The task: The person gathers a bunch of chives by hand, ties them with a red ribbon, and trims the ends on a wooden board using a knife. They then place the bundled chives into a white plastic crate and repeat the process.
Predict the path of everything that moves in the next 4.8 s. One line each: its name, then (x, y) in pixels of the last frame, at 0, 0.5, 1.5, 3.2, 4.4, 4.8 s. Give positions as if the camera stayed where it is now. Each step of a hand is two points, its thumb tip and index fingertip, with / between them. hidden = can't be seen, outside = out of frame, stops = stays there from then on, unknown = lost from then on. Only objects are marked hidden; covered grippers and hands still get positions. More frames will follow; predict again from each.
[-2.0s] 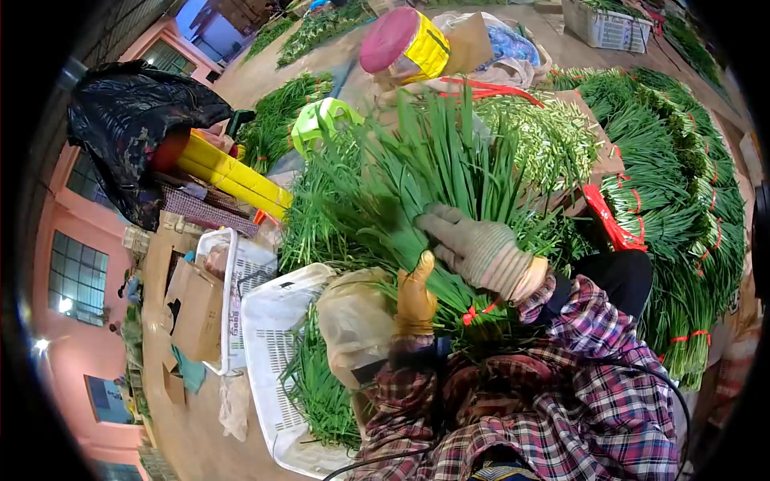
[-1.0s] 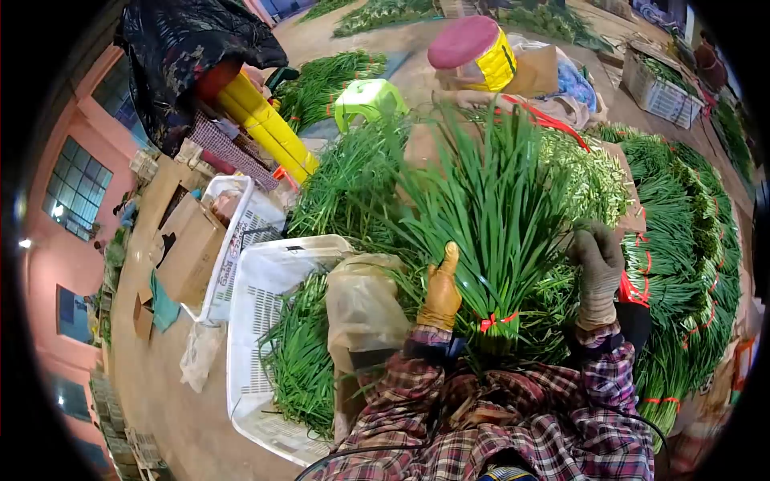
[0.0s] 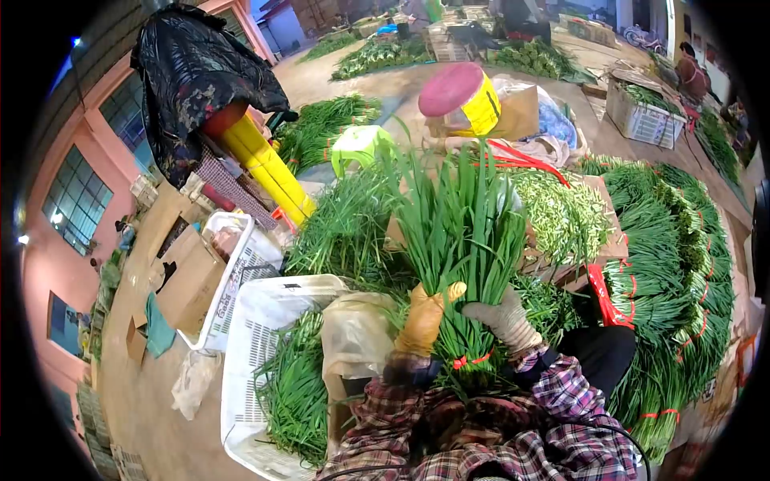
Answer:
chive bundle tied with red ribbon: (463, 253) (503, 232) (612, 194) (623, 188) (633, 192) hidden
left hand: (460, 286)/(450, 264) (406, 275)/(406, 244) (589, 272)/(577, 244) (503, 277)/(502, 285) (428, 299)/(433, 294) (283, 404)/(285, 398)
right hand: (466, 306)/(475, 273) (517, 258)/(514, 239) (575, 286)/(585, 253) (613, 206)/(612, 206) (608, 239)/(607, 236) (402, 336)/(394, 323)

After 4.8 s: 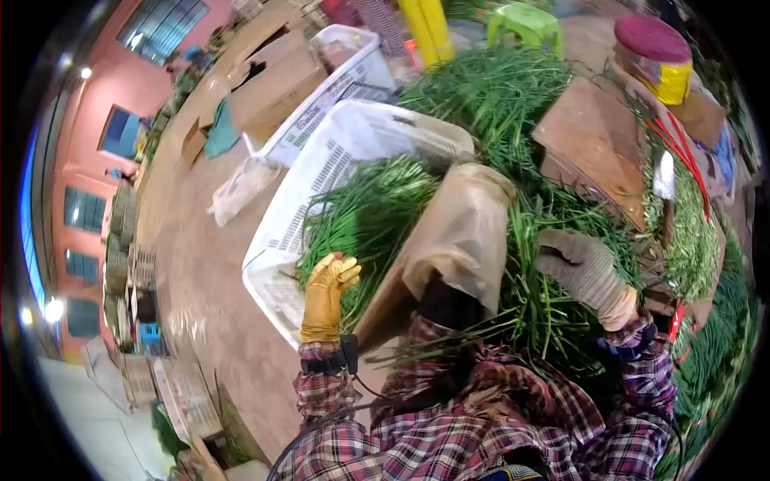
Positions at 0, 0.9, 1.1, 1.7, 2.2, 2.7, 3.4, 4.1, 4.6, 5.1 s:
untied bunch of chives: hidden hidden hidden (366, 247) (364, 253) (351, 261) (332, 257) (326, 253) (321, 261) (319, 254)
left hand: (337, 261)/(341, 252) (323, 279)/(298, 256) (324, 278)/(302, 251) (326, 276)/(311, 258) (327, 283)/(314, 264) (315, 281)/(316, 272) (319, 277)/(331, 283) (319, 296)/(332, 273) (357, 306)/(362, 296) (319, 299)/(316, 293)
right hand: (543, 262)/(541, 238) (415, 178)/(416, 173) (416, 175)/(416, 172) (423, 176)/(421, 172) (420, 176)/(419, 173) (420, 178)/(419, 174) (319, 279)/(325, 298) (337, 277)/(330, 283) (345, 302)/(348, 308) (328, 298)/(328, 299)

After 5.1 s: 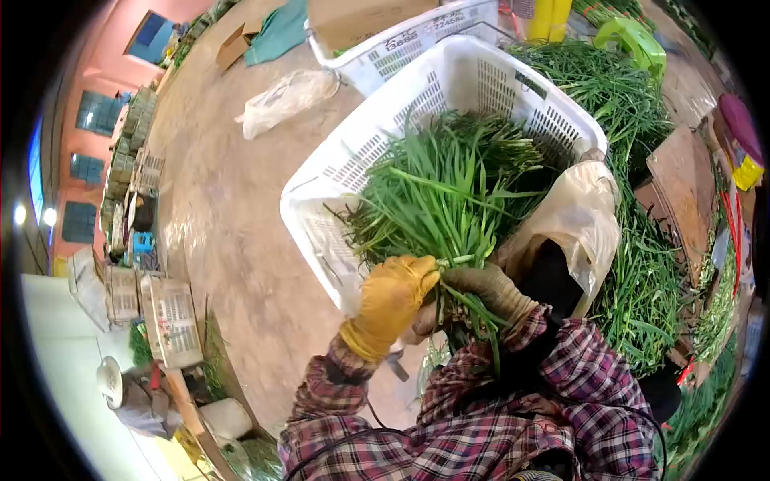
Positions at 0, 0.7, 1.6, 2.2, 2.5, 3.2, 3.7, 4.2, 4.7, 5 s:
untied bunch of chives: (448, 210) (458, 226) (427, 226) (447, 218) (448, 221) (398, 240) (393, 234) (366, 232) (370, 237) (386, 219)
left hand: (437, 271)/(429, 261) (423, 197)/(421, 178) (422, 270)/(429, 276) (393, 268)/(400, 253) (410, 263)/(460, 254) (413, 263)/(442, 232) (444, 255)/(470, 231) (472, 249)/(494, 226) (416, 251)/(444, 221) (375, 254)/(405, 221)
right hand: (451, 273)/(440, 269) (450, 273)/(447, 278) (459, 288)/(448, 281) (485, 274)/(470, 264) (468, 295)/(459, 291) (422, 353)/(462, 288) (512, 214)/(496, 184) (481, 185)/(476, 173) (547, 73)/(544, 83) (439, 252)/(442, 237)

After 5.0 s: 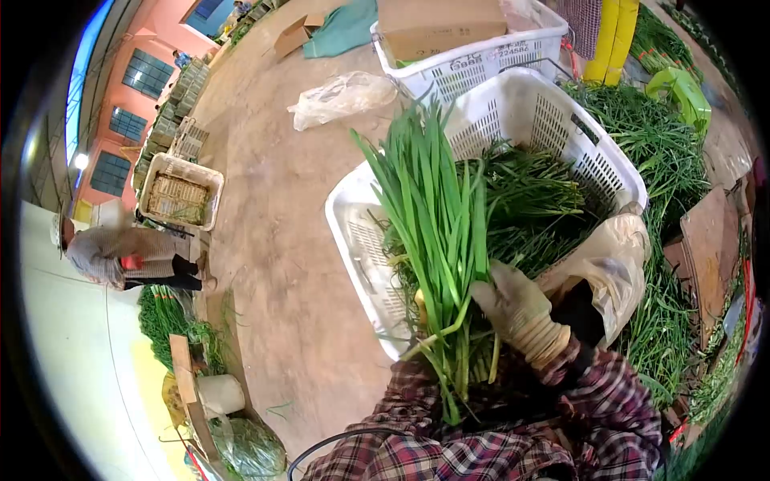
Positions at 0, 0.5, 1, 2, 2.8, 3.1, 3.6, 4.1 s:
untied bunch of chives: (439, 240) (496, 227) (737, 273) hidden hidden hidden hidden (747, 296)
left hand: (421, 271)/(454, 244) (486, 271)/(526, 242) (689, 327)/(697, 309) unknown
right hand: (485, 281)/(488, 267) (563, 282)/(564, 249) (740, 309)/(742, 283) unknown

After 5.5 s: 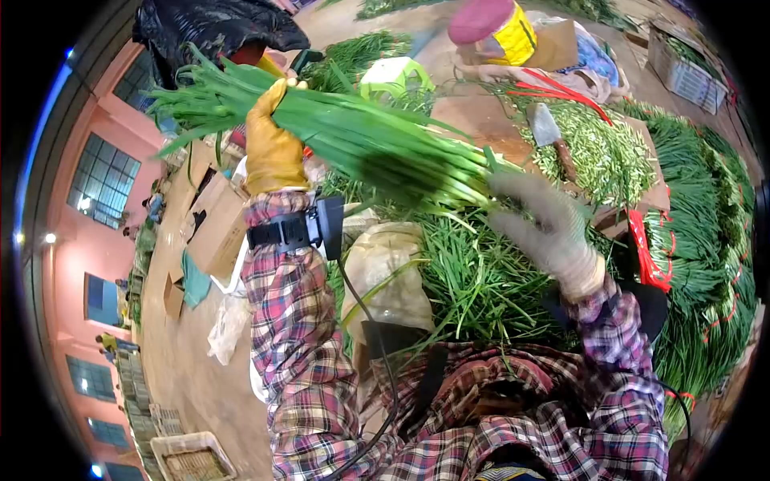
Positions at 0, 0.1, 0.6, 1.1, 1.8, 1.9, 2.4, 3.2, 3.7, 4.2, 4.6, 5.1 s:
untied bunch of chives: (349, 138) (355, 140) (368, 189) (409, 204) (574, 254) (546, 215) (455, 201) (375, 252) (369, 251) (372, 269) (373, 265) (382, 269)
left hand: (283, 86)/(285, 74) (280, 87)/(284, 79) (299, 123)/(303, 134) (354, 98)/(367, 98) (576, 102)/(578, 89) (525, 62)/(530, 48) (344, 103)/(337, 77) (248, 229)/(247, 208) (246, 238)/(246, 218) (250, 239)/(250, 219) (242, 247)/(243, 227) (251, 240)/(255, 229)
right hand: (491, 227)/(493, 188) (482, 185)/(488, 145) (509, 269)/(512, 264) (548, 266)/(545, 243) (601, 267)/(608, 243) (570, 262)/(582, 247) (594, 231)/(605, 211) (539, 240)/(530, 212) (536, 257)/(539, 245) (478, 274)/(467, 251) (511, 257)/(511, 225) (469, 276)/(474, 254)

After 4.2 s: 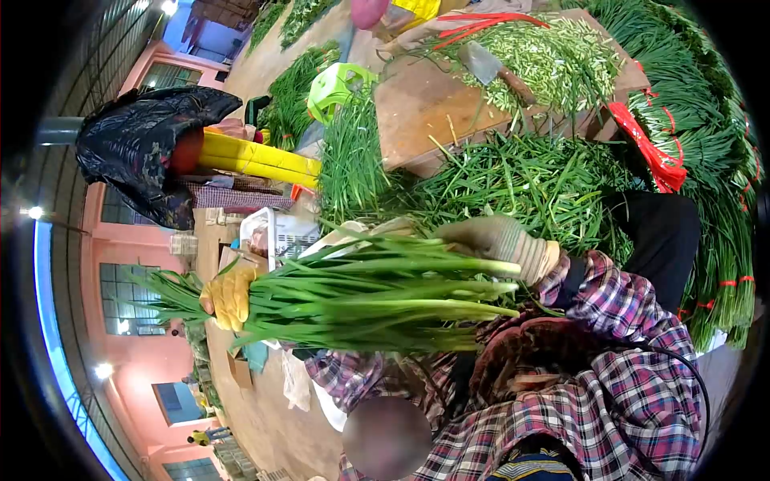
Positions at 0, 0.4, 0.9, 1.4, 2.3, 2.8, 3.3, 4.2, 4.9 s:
untied bunch of chives: (337, 298) (336, 295) (343, 296) (349, 285) (353, 243) (368, 235) (371, 240) (358, 211) (356, 217)
left hand: (224, 319)/(215, 305) (220, 328)/(211, 314) (222, 320)/(217, 313) (217, 295)/(226, 305) (246, 253)/(251, 243) (254, 247)/(264, 238) (278, 243)/(279, 228) (283, 208)/(283, 200) (266, 217)/(274, 209)
right hand: (455, 254)/(435, 235) (480, 223)/(468, 189) (441, 263)/(439, 237) (491, 207)/(476, 193) (485, 190)/(476, 181) (535, 176)/(529, 174) (482, 234)/(468, 221) (488, 204)/(487, 168) (540, 241)/(539, 232)

